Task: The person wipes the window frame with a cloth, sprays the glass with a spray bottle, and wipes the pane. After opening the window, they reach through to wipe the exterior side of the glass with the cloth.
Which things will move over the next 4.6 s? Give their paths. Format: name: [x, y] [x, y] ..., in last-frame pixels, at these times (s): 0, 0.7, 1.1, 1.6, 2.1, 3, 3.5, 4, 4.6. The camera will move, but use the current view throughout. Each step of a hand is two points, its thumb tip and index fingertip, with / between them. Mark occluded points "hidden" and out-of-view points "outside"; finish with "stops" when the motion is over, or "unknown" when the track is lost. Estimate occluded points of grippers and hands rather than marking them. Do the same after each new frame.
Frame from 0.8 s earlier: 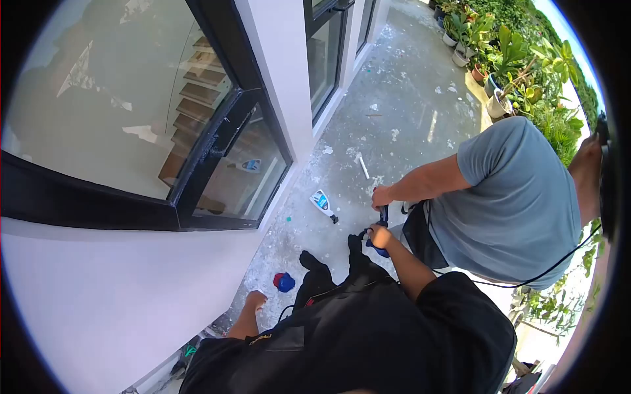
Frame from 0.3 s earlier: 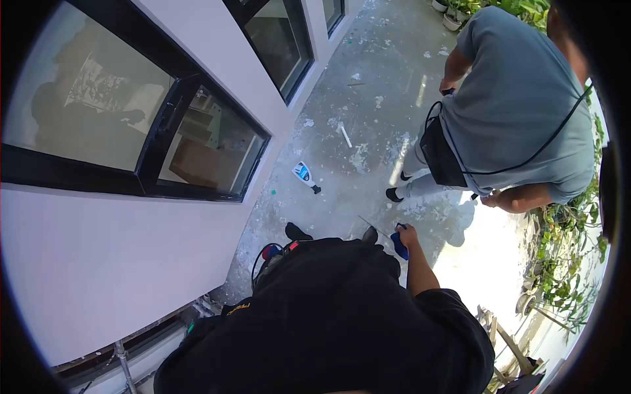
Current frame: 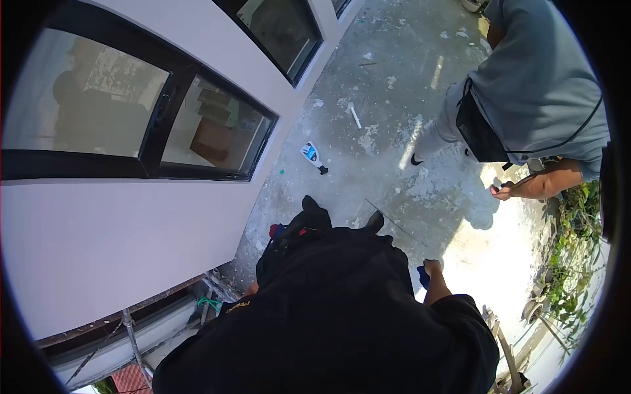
blue cloth: [423, 277] [431, 204] [427, 141] [366, 42] [283, 17] [266, 53] [469, 76] [413, 31] outside
left hand: [268, 282]/[267, 283] [284, 201]/[284, 202] [274, 158]/[275, 161] outside outside outside outside outside outside
right hand: [422, 262]/[424, 263] [426, 182]/[430, 184] [420, 126]/[425, 129] [364, 32]/[370, 39] [280, 13]/[286, 19] [264, 43]/[262, 48] [472, 60]/[470, 67] [450, 92]/[453, 96] outside

